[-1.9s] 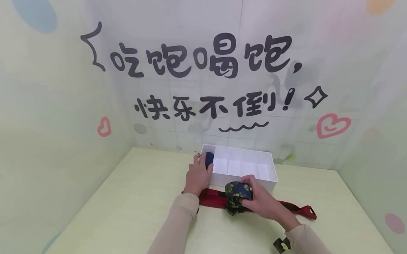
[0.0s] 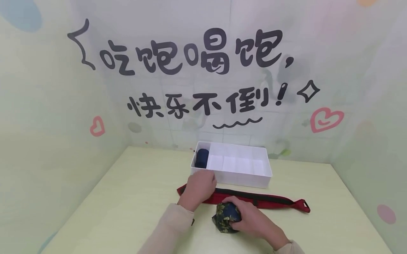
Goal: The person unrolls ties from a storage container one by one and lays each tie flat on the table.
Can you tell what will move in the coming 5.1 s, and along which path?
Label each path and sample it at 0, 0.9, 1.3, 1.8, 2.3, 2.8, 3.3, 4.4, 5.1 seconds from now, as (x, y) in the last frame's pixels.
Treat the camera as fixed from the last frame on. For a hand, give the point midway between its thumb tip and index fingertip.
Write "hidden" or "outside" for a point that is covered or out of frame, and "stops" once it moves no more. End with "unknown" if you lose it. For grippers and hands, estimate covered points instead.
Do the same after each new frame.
navy floral tie: (226, 217) (228, 215) (228, 216) (229, 217) (229, 219) (232, 218) (236, 220) (241, 222) (241, 223)
left hand: (206, 182) (209, 214) (208, 216) (206, 219) stops
right hand: (219, 214) (221, 212) (222, 214) (219, 213) (219, 217) (226, 215) (233, 219) (243, 222) (243, 220)

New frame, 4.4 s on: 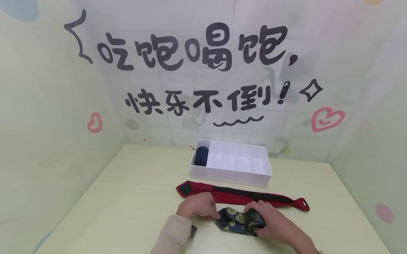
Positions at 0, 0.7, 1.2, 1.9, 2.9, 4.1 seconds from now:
navy floral tie: (242, 222) (242, 222) (245, 223) (247, 223) (253, 224) (261, 225)
right hand: (244, 221) (243, 219) (251, 223) (256, 227) (267, 225) (290, 227)

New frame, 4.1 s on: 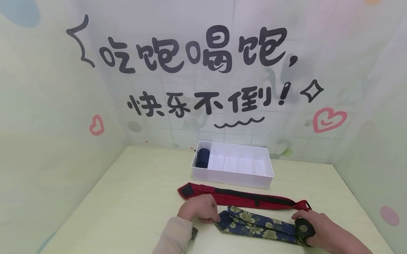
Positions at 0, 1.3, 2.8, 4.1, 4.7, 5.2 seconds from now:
navy floral tie: (263, 227) (269, 225) (208, 211) (178, 211) stops
left hand: (211, 220) (231, 203) (168, 194) (140, 189) (169, 195) (169, 200)
right hand: (292, 229) (299, 233) (239, 214) (204, 214) stops

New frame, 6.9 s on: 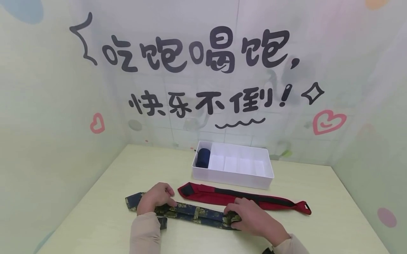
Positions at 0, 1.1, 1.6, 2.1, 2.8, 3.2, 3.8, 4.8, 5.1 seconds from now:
navy floral tie: (186, 212) (188, 213) (191, 213) (193, 213) (197, 214) (198, 214) (201, 215) (206, 216) (209, 216)
right hand: (221, 221) (224, 222) (233, 224) (237, 227) (245, 223) (249, 226) (255, 226) (268, 228) (272, 227)

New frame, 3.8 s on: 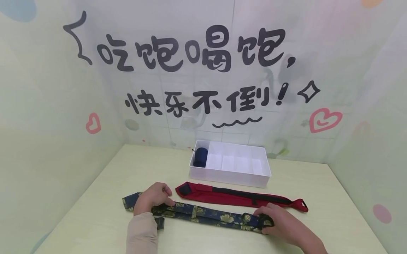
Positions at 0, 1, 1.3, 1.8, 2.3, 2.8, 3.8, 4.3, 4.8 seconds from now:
navy floral tie: (198, 214) (204, 215) (206, 215) (208, 216) (209, 216) (210, 216) (214, 217) (219, 217) (221, 219)
right hand: (252, 225) (265, 226) (269, 225) (272, 227) (278, 225) (281, 229) (292, 229) (300, 223) (306, 230)

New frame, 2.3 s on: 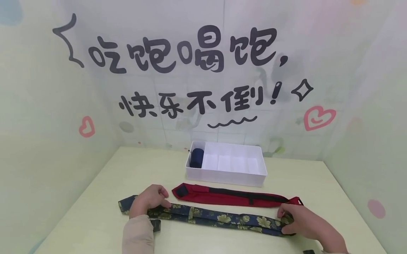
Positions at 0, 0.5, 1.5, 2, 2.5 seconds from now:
navy floral tie: (206, 217) (207, 217) (211, 217) (216, 218) (218, 219)
right hand: (275, 224) (277, 228) (289, 227) (296, 221) (302, 227)

